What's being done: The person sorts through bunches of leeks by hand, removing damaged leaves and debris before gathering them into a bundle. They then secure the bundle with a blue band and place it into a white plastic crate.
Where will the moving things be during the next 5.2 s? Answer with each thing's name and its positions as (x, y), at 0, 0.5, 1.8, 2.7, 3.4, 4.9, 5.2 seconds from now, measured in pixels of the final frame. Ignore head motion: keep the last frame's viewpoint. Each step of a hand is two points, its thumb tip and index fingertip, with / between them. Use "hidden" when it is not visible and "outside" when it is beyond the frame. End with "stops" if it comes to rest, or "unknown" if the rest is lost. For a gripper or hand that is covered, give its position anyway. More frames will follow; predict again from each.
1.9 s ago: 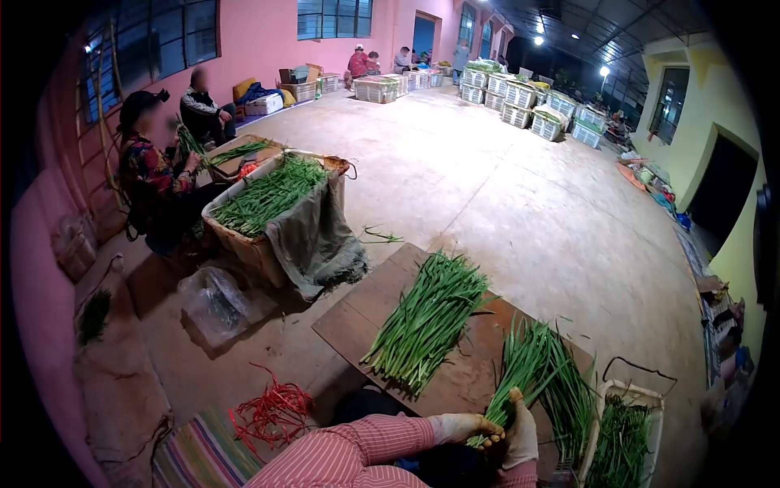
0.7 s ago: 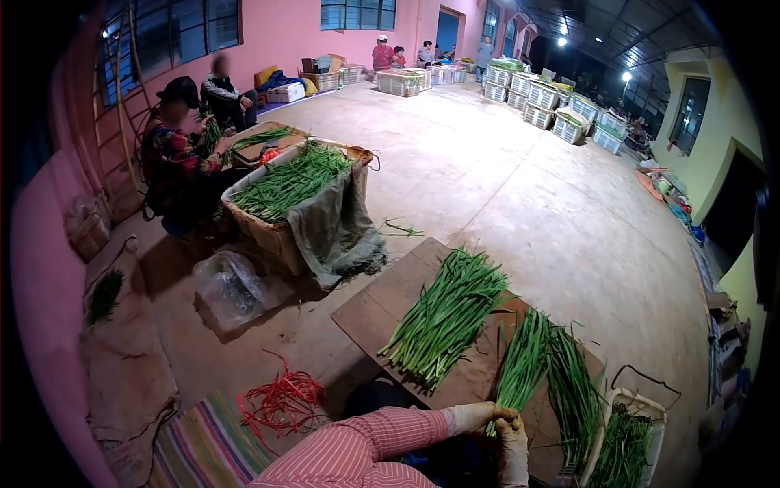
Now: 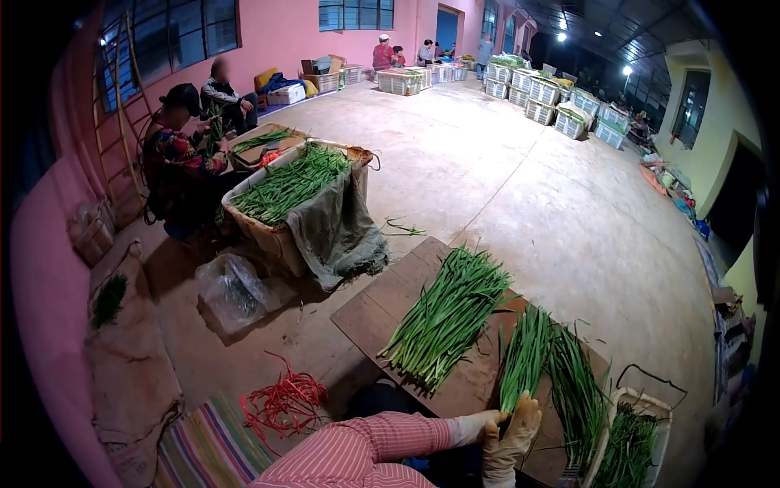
small bunch of trimmed leeks: (523, 366) (522, 366) (520, 368) (533, 392) (537, 393) (557, 408) (557, 408)
left hand: (508, 419)/(513, 426) (505, 433)/(516, 429) (508, 423)/(515, 430) (496, 458)/(491, 461) (486, 459)/(484, 460) (495, 456)/(505, 453) (486, 463)/(499, 460)
right hand: (494, 419)/(534, 400) (496, 417)/(521, 395) (504, 412)/(528, 394) (547, 399)/(519, 390) (535, 399)/(517, 387) (562, 404)/(550, 385) (561, 408)/(549, 388)

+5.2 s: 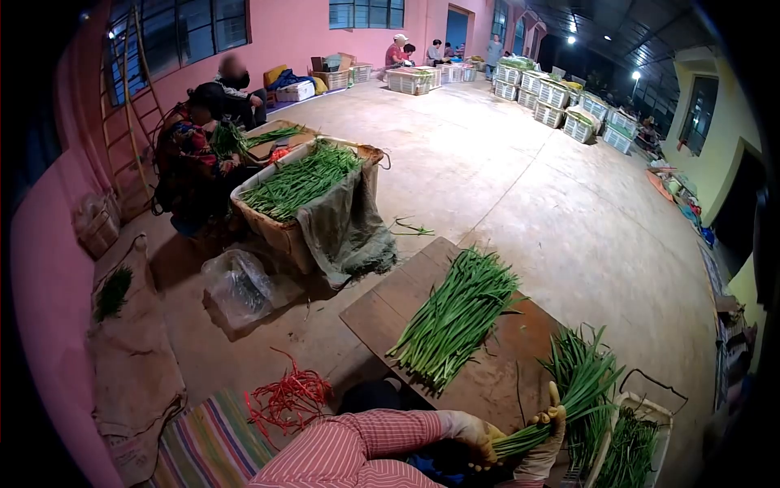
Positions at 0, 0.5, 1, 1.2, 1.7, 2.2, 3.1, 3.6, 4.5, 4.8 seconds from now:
small bunch of trimmed leeks: (563, 410) (559, 405) (543, 385) (524, 375) (513, 361) (527, 361) (515, 358) (511, 357) (514, 357) (524, 356)
left hand: (491, 463)/(504, 461) (515, 448)/(518, 452) (520, 446)/(516, 449) (525, 415)/(525, 422) (520, 404)/(531, 413) (512, 410)/(515, 417) (514, 404)/(522, 412) (514, 402)/(527, 406) (519, 412)/(530, 417) (520, 408)/(529, 414)
right hand: (567, 410)/(555, 390) (555, 406)/(543, 386) (547, 381)/(526, 376) (544, 388)/(531, 389) (493, 402)/(523, 377) (498, 400)/(519, 377) (498, 401)/(521, 380) (496, 398)/(522, 375) (504, 396)/(525, 381) (497, 402)/(522, 380)

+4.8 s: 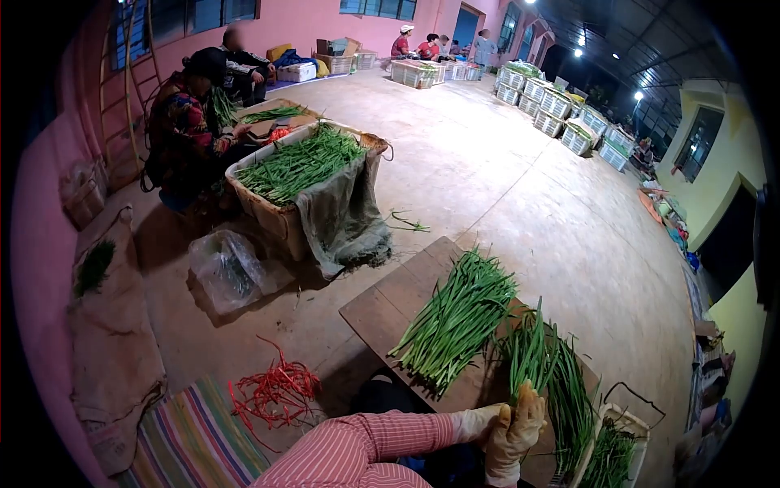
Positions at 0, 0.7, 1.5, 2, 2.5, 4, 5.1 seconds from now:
small bunch of trimmed leeks: (528, 364) (520, 365) (526, 372) (554, 408) (559, 391) (525, 364) (545, 390)
left hand: (522, 413)/(529, 420) (518, 426)/(532, 422) (525, 419)/(525, 426) (510, 459)/(505, 457) (516, 453)/(515, 455) (490, 409)/(487, 407) (456, 355)/(454, 354)
right hand: (507, 409)/(530, 388) (504, 404)/(524, 385) (542, 408)/(552, 397) (555, 408)/(540, 395) (549, 399)/(546, 389) (545, 335)/(531, 329) (546, 381)/(540, 374)

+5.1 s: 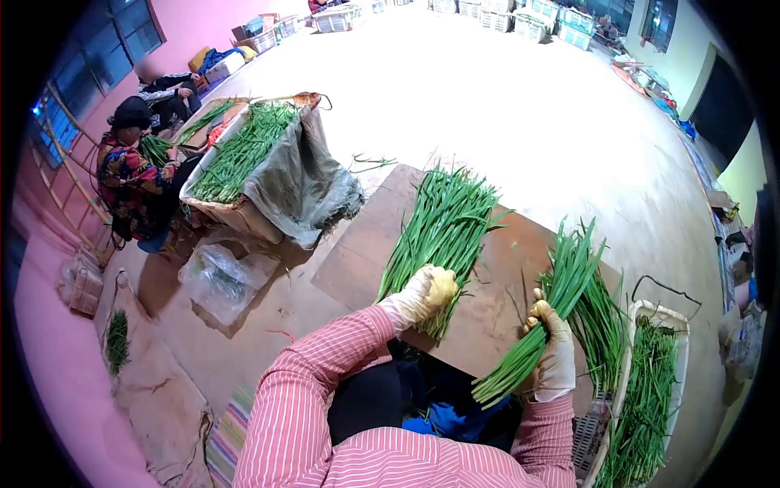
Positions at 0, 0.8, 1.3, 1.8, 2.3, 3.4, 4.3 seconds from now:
small bunch of trimmed leeks: (548, 315) (557, 327) (508, 288) (436, 253) hidden hidden hidden
large pile of trimmed leeks: (439, 242) (439, 242) (439, 242) (421, 253) (438, 251) (435, 237) (432, 245)
left hand: (442, 292)/(440, 291) (347, 252)/(328, 227) (419, 275)/(405, 232) (412, 268)/(401, 231) (432, 271)/(404, 232) (432, 260)/(400, 233) (534, 327)/(534, 328)
right hand: (546, 304)/(540, 294) (562, 306)/(553, 298) (522, 251)/(508, 245) (431, 223)/(425, 227) (426, 226)/(466, 201) (431, 267)/(464, 252) (623, 364)/(638, 358)

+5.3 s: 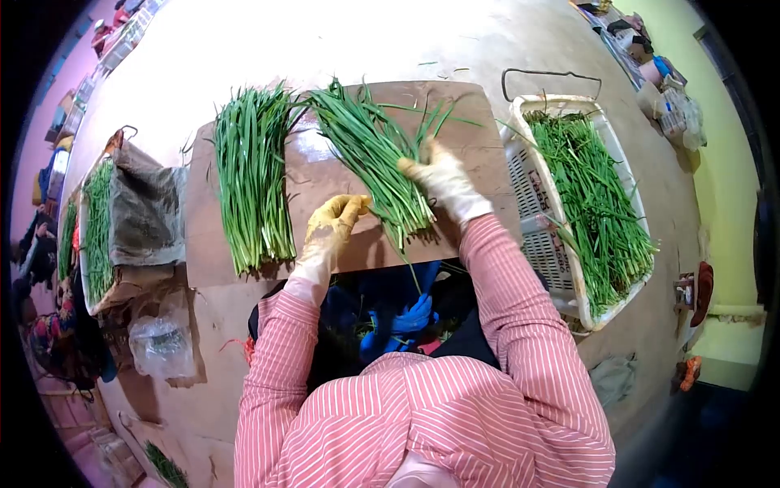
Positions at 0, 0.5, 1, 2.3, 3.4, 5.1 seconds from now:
loose bunch of dark green leeks: (375, 161) (373, 165) (363, 157) (356, 80) (359, 159) (461, 200)
left hand: (358, 198)/(366, 202) (333, 196)/(338, 210) (344, 189)/(345, 194) (433, 108)/(422, 85) (402, 127)/(405, 112) (463, 146)/(481, 144)
right hand: (407, 160)/(427, 139) (444, 181)/(451, 177) (366, 150)/(395, 113) (384, 158)/(388, 100) (490, 241)/(512, 187) (668, 240)/(689, 152)

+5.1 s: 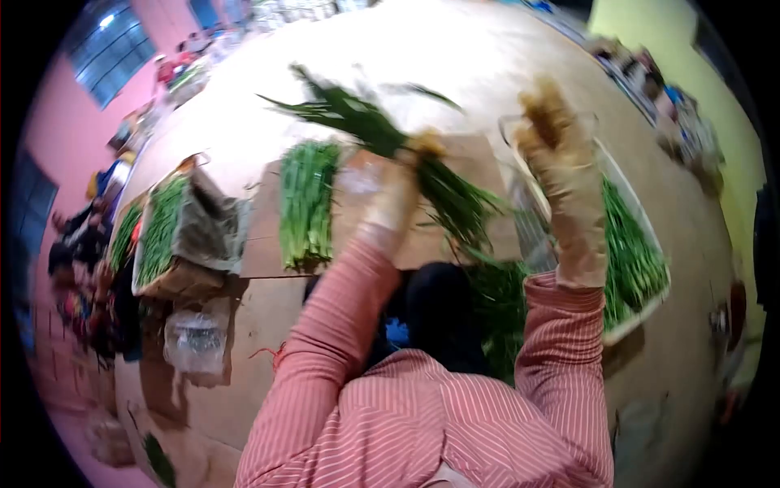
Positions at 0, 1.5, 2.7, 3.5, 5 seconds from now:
loose bunch of dark green leeks: (396, 149) (413, 205) (408, 203) (392, 191) (452, 135)
left hand: (420, 145)/(434, 145) (367, 158)/(387, 148) (364, 142)/(380, 139) (367, 137)/(379, 140) (478, 141)/(483, 134)
right hand: (519, 138)/(541, 92) (557, 251)/(565, 239) (532, 262)/(522, 270) (468, 214)/(450, 218) (478, 187)/(486, 163)

